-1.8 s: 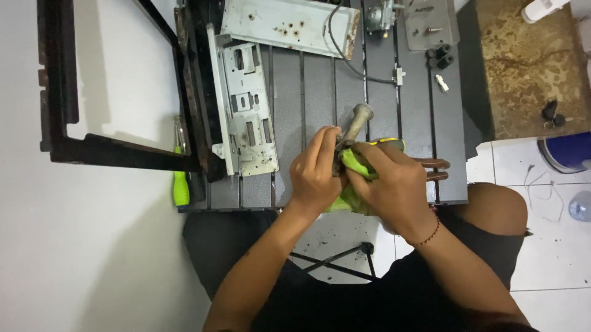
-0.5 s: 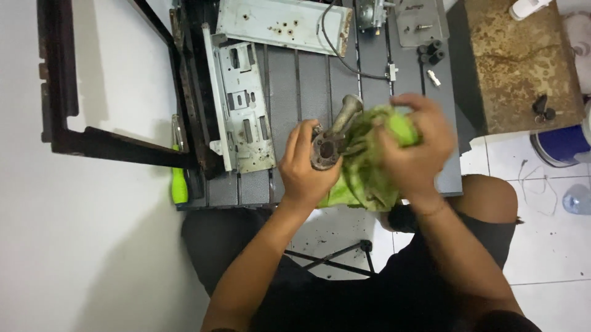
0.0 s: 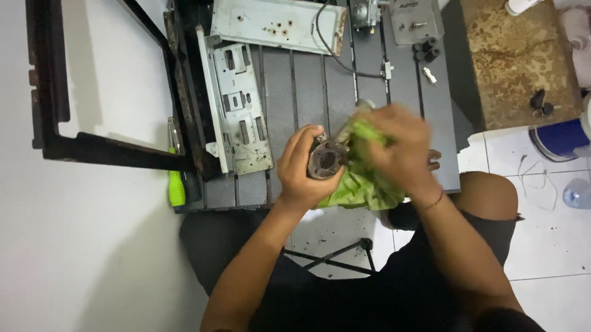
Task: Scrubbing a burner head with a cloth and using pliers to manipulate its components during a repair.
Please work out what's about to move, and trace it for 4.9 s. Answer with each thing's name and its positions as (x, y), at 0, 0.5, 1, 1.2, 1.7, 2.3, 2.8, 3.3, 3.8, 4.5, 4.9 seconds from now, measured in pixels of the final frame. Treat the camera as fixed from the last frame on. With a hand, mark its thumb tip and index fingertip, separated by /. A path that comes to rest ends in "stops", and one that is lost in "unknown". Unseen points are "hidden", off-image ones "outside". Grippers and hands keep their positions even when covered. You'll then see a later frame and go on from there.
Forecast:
metal burner head with tube: (331, 155) (332, 157) (320, 146) (318, 147) (324, 146) (324, 147) (323, 145) (324, 148) (332, 157) (340, 163) (331, 156)
green cloth: (362, 177) (361, 178) (355, 172) (356, 173) (352, 181) (350, 181) (361, 168) (356, 175) (355, 181) (377, 166) (385, 153)
left hand: (336, 153)/(321, 130) (338, 158)/(324, 135) (327, 152)/(309, 120) (330, 153)/(310, 122) (331, 157)/(316, 123) (335, 155)/(318, 124) (336, 155)/(318, 125) (334, 156)/(316, 124) (337, 159)/(324, 132) (352, 159)/(337, 141) (337, 159)/(316, 133)
right hand: (359, 125)/(356, 119) (346, 146)/(335, 137) (358, 132)/(352, 120) (354, 132)/(358, 120) (343, 144)/(335, 133) (337, 144)/(336, 134) (364, 120)/(370, 110) (346, 136)/(354, 127) (345, 139)/(346, 135) (377, 104)/(377, 106) (409, 94)/(414, 82)

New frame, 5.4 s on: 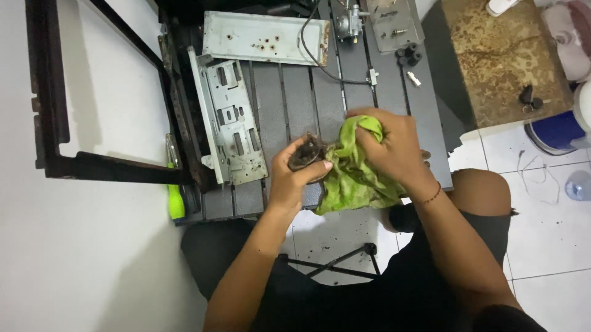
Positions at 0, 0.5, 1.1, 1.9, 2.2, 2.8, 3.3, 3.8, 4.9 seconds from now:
metal burner head with tube: (312, 152) (320, 155) (311, 154) (305, 151) (306, 152) (330, 162) (318, 147) (312, 155) (310, 148)
green cloth: (356, 171) (357, 167) (353, 168) (348, 163) (347, 161) (360, 159) (363, 158) (351, 166) (354, 161)
left hand: (332, 165)/(319, 144) (345, 163)/(322, 115) (325, 149)/(316, 128) (290, 141)/(303, 129) (289, 138)/(310, 132) (342, 168)/(316, 135) (292, 131)/(326, 136) (304, 140)/(321, 132) (314, 155)/(320, 134)
right hand: (358, 126)/(348, 112) (366, 118)/(357, 102) (341, 134)/(362, 88) (340, 126)/(355, 81) (346, 120)/(348, 105) (375, 101)/(357, 101) (371, 114)/(364, 117) (340, 130)/(359, 110) (361, 113)/(360, 110)

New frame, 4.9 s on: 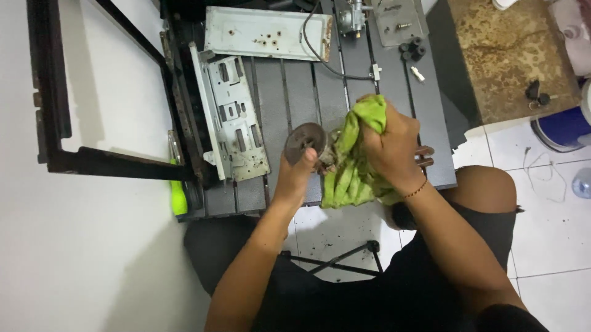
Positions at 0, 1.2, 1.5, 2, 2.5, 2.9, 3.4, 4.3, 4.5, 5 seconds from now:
metal burner head with tube: (312, 146) (318, 148) (320, 148) (314, 149) (314, 147) (325, 156) (339, 169) (343, 171) (332, 170) (325, 165)
left hand: (316, 153)/(322, 131) (318, 150)/(336, 154) (334, 159)/(337, 153) (324, 153)/(322, 141) (318, 149)/(322, 138) (345, 164)/(332, 141) (354, 174)/(347, 151) (353, 171)/(351, 155) (343, 174)/(337, 151) (345, 168)/(328, 138)
right hand: (363, 110)/(362, 107) (368, 110)/(364, 97) (373, 108)/(368, 96) (345, 128)/(358, 95) (363, 112)/(362, 101) (363, 112)/(359, 99) (348, 134)/(353, 94) (348, 133)/(354, 100) (358, 117)/(360, 127) (343, 130)/(353, 125)

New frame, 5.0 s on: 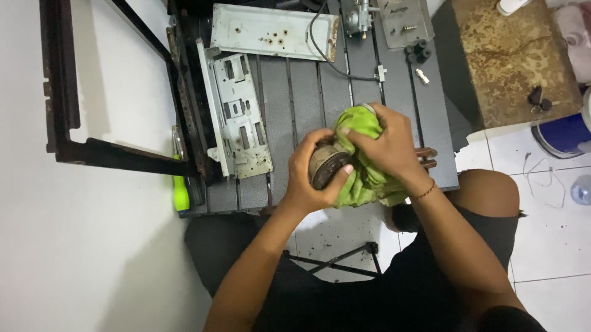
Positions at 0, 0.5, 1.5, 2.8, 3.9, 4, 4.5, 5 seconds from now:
metal burner head with tube: (330, 163) (324, 162) (331, 153) (339, 152) (328, 158) (328, 157) (322, 160) (323, 165)
left hand: (349, 166)/(333, 136) (335, 162)/(327, 145) (348, 164)/(340, 153) (321, 140)/(337, 145) (331, 161)/(332, 146) (328, 158)/(330, 145) (342, 169)/(331, 149) (348, 175)/(329, 152)
right hand: (348, 129)/(358, 125) (359, 115)/(364, 135) (358, 117)/(365, 93) (381, 112)/(386, 105) (359, 120)/(358, 105) (351, 136)/(365, 96) (359, 118)/(387, 75) (337, 140)/(359, 95)

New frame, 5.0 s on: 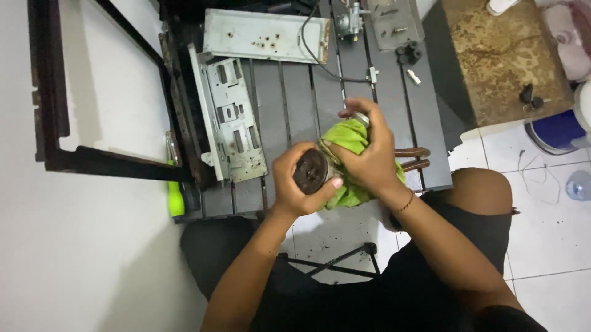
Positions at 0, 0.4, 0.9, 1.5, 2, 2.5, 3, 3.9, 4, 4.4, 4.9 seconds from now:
metal burner head with tube: (316, 168) (313, 167) (311, 159) (314, 158) (318, 155) (319, 157) (318, 160) (319, 156) stops
green cloth: (350, 162) (348, 165) (340, 168) (339, 173) (350, 163) (350, 162) (341, 169) (354, 160) (347, 163) (355, 159) (354, 158)
left hand: (340, 177)/(322, 154) (337, 176)/(318, 152) (318, 162)/(313, 145) (311, 158)/(314, 145) (310, 155)/(318, 143) (313, 155)/(321, 145) (307, 151)/(321, 142) (308, 152)/(322, 146) (307, 151)/(322, 145) (307, 149)/(323, 144) (312, 148)/(323, 145)
right hand: (330, 143)/(350, 97) (328, 146)/(337, 105) (328, 149)/(341, 103) (329, 149)/(342, 104) (350, 118)/(370, 86) (344, 123)/(363, 82) (323, 151)/(339, 101) (355, 119)/(373, 77) (340, 147)/(349, 102) (362, 114)/(381, 73) (352, 114)/(375, 75)

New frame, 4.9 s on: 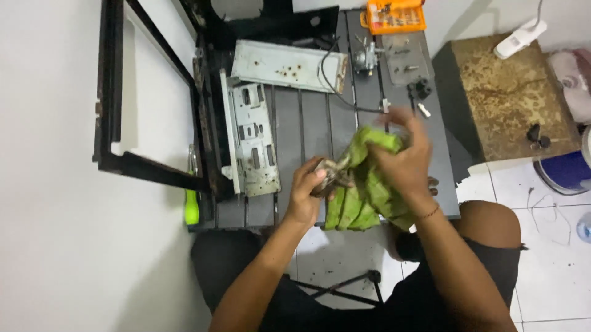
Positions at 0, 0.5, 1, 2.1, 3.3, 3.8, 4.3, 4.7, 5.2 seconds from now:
metal burner head with tube: (332, 174) (331, 178) (328, 175) (333, 174) (341, 190) (345, 196) (323, 178) (329, 176) (321, 176)
green cloth: (366, 181) (367, 182) (362, 182) (364, 182) (374, 182) (376, 181) (384, 181) (382, 178) (363, 186)
left hand: (327, 168)/(337, 166) (344, 183)/(337, 168) (337, 178)/(334, 169) (333, 174)/(336, 165) (358, 194)/(339, 173) (363, 199)/(342, 177) (294, 193)/(326, 171) (298, 167)/(344, 167) (300, 155)/(325, 161)
right hand: (366, 140)/(389, 106) (363, 146)/(384, 112) (362, 144)/(377, 118) (363, 144)/(386, 112) (370, 140)/(395, 106) (377, 140)/(397, 107) (407, 141)/(407, 139) (397, 141)/(393, 135) (362, 153)/(367, 138)

